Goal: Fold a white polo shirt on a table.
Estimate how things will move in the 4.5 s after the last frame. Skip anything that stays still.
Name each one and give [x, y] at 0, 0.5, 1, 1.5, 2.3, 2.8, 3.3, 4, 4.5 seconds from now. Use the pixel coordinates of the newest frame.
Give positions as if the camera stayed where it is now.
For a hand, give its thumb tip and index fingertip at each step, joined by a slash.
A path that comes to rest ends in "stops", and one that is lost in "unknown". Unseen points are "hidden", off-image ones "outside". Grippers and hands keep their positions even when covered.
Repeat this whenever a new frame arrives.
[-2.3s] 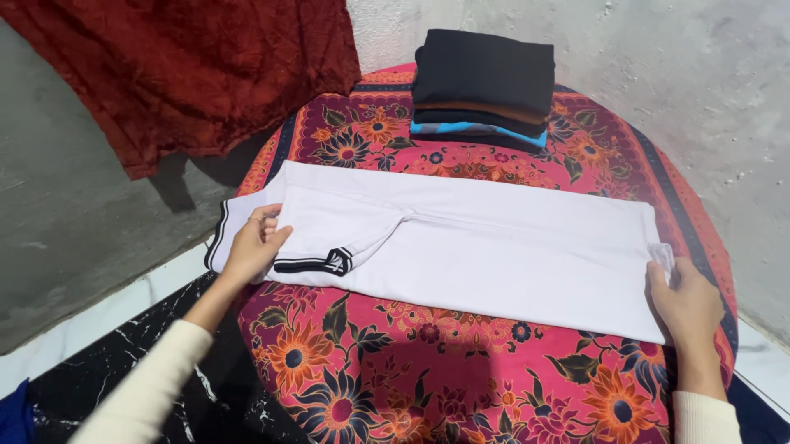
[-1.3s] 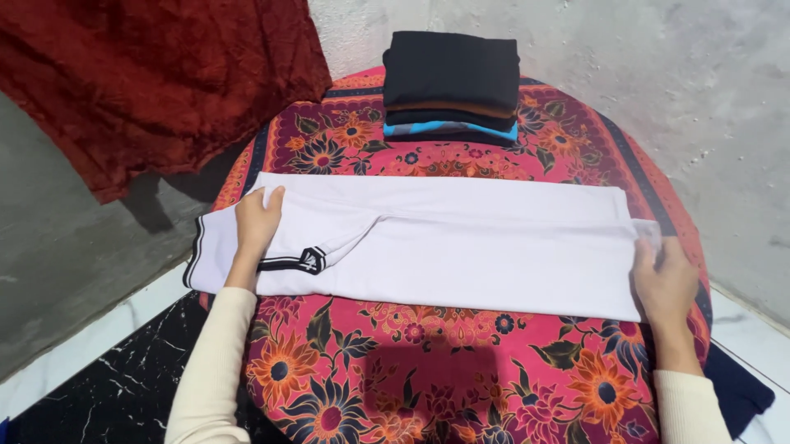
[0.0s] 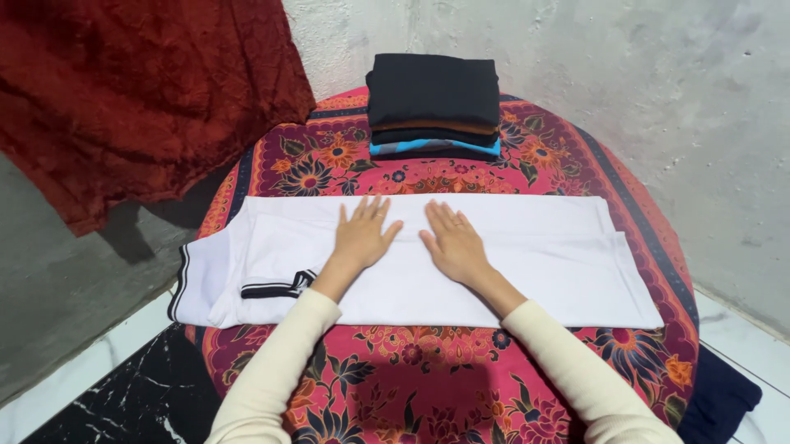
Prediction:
white polo shirt: [422, 260] [422, 260] [422, 260] [422, 260] [421, 255] [419, 254] [409, 253] [364, 254] [395, 250]
left hand: [401, 225]/[387, 196] [295, 216]/[280, 198] [291, 210]/[274, 189] [401, 218]/[387, 190] [295, 204]/[275, 187] stops
right hand: [422, 234]/[429, 205] [581, 227]/[594, 206] [591, 227]/[604, 207] [590, 228]/[603, 207] [599, 229]/[633, 235] [607, 226]/[623, 236] [588, 208]/[603, 200] [420, 221]/[436, 213] [556, 177]/[542, 173]

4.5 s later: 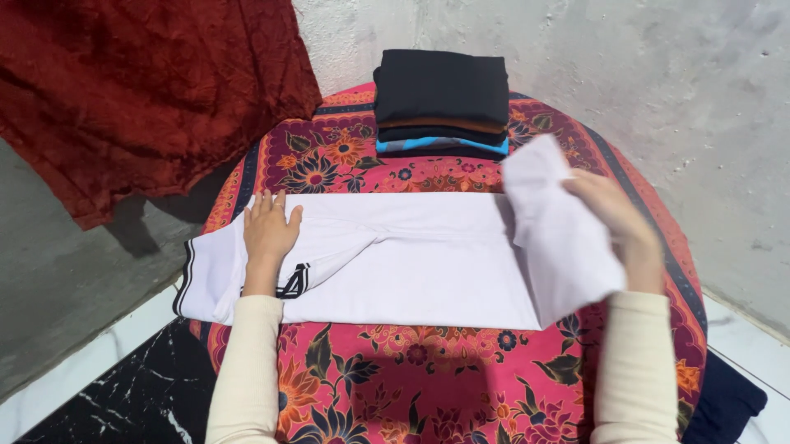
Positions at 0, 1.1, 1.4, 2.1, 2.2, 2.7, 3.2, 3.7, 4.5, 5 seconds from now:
white polo shirt: [401, 255] [372, 257] stops
right hand: [566, 183]/[551, 178] [451, 229]/[461, 218] [453, 233]/[462, 221] [525, 215]/[526, 206] [533, 213]/[533, 207] [459, 240]/[465, 227] [481, 211]/[473, 189] [481, 196]/[479, 185] [481, 287]/[487, 249] [479, 214]/[485, 188]

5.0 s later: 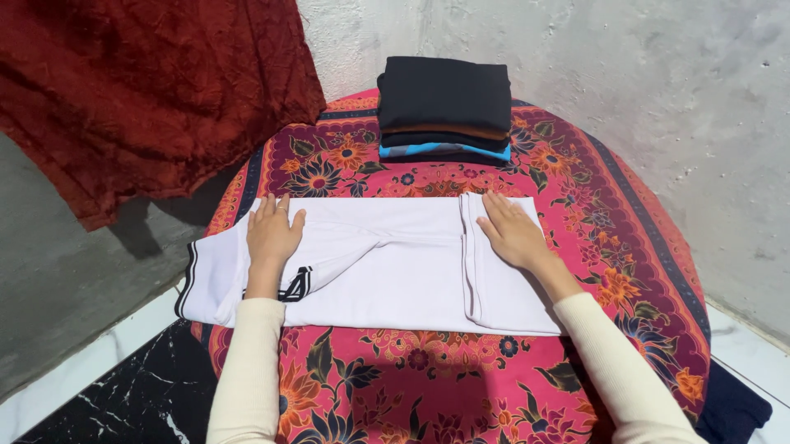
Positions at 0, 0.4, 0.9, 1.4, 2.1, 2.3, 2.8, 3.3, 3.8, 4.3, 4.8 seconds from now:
white polo shirt: [380, 263] [380, 263] [380, 263] [379, 262] [401, 264] [417, 266] [447, 275] [447, 272] [433, 274] stops
left hand: [302, 212]/[283, 193] [302, 212]/[283, 193] [301, 212]/[282, 194] [253, 212]/[227, 204] [215, 229]/[222, 212] [214, 230]/[222, 212] [215, 233]/[222, 213] [350, 207]/[349, 185] [556, 356]/[559, 326] [551, 358]/[550, 348] [551, 358]/[551, 346]
right hand: [481, 219]/[487, 194] [492, 225]/[507, 200] [532, 242]/[560, 226] [534, 238]/[533, 251] [551, 230]/[544, 226] [573, 231]/[567, 222] [598, 264]/[612, 251] [562, 245]/[561, 227] [560, 242]/[559, 229] [554, 207]/[558, 206] [537, 227]/[540, 213]

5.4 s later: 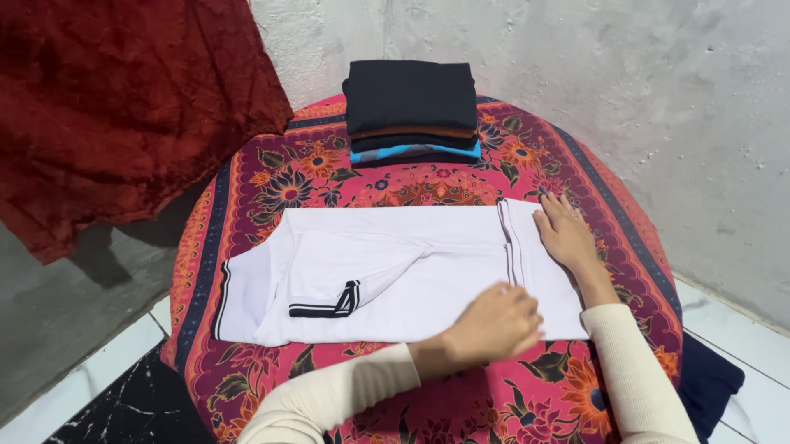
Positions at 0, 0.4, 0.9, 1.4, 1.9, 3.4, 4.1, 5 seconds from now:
white polo shirt: [413, 271] [413, 271] [413, 271] [412, 269] [414, 270] [414, 270] [413, 271] [369, 270]
left hand: [537, 341]/[529, 326] [458, 251]/[434, 213] [372, 234]/[348, 241] [392, 338]/[379, 309] [405, 251]/[394, 218] [330, 217]/[311, 193] stops
right hand: [537, 212]/[543, 194] [537, 212]/[543, 195] [537, 214]/[542, 195] [536, 213]/[543, 194] [536, 215]/[541, 196] [512, 228]/[513, 209] [573, 251]/[589, 253] [423, 257]/[427, 235]

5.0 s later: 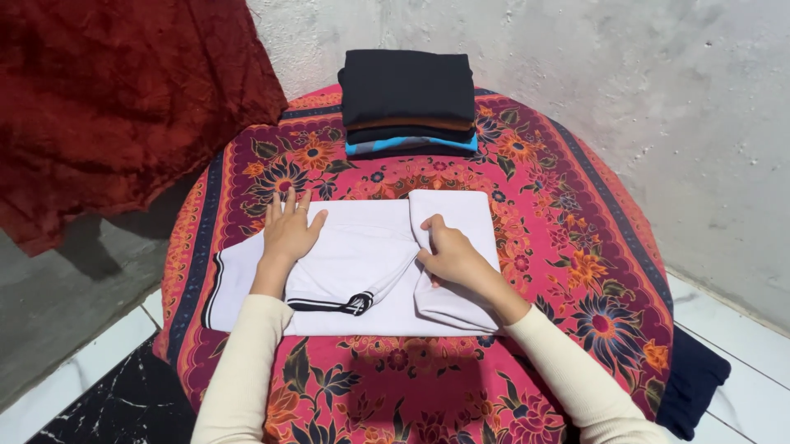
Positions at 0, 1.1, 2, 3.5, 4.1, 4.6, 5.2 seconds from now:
white polo shirt: [365, 265] [368, 266] [368, 266] [366, 268] [388, 265] [464, 269] [411, 267]
left hand: [326, 212]/[307, 189] [325, 212]/[307, 189] [325, 212]/[308, 190] [322, 217]/[304, 191] [222, 219]/[202, 202] [221, 219]/[201, 202] [292, 193]/[307, 197]
right hand: [420, 253]/[424, 231] [422, 233]/[427, 208] [409, 233]/[410, 204] [475, 252]/[468, 256] [498, 247]/[489, 242] [564, 252]/[560, 249] [436, 243]/[436, 198]

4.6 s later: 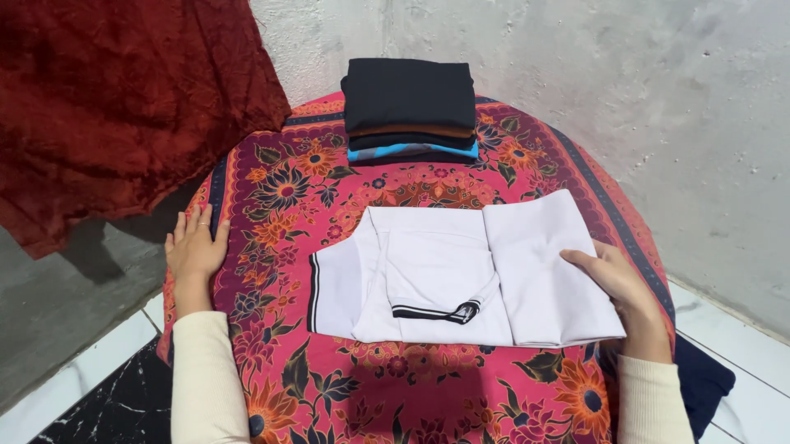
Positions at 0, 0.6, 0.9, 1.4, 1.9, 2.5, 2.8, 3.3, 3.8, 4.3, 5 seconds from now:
white polo shirt: [465, 273] [412, 269] [400, 265] [402, 269] [399, 269] [399, 269] [401, 271] [402, 267] [513, 160] [432, 249] [433, 271]
left hand: [226, 221]/[207, 204] [296, 196]/[311, 200] [344, 200]/[373, 234] [368, 240]/[366, 241] [372, 242]/[346, 219] [378, 229]/[374, 206] [375, 229]/[363, 203] [369, 226]/[361, 201] [358, 221]/[345, 201] [351, 223]/[348, 208] [369, 220]/[358, 221]
right hand: [565, 256]/[561, 253] [437, 245]/[437, 201] [373, 256]/[384, 220] [402, 235]/[401, 218] [388, 267]/[408, 224] [420, 245]/[436, 215] [445, 229]/[463, 212] [430, 255]/[423, 244] [503, 202]/[521, 159] [434, 277]/[404, 257] [508, 220]/[514, 227]

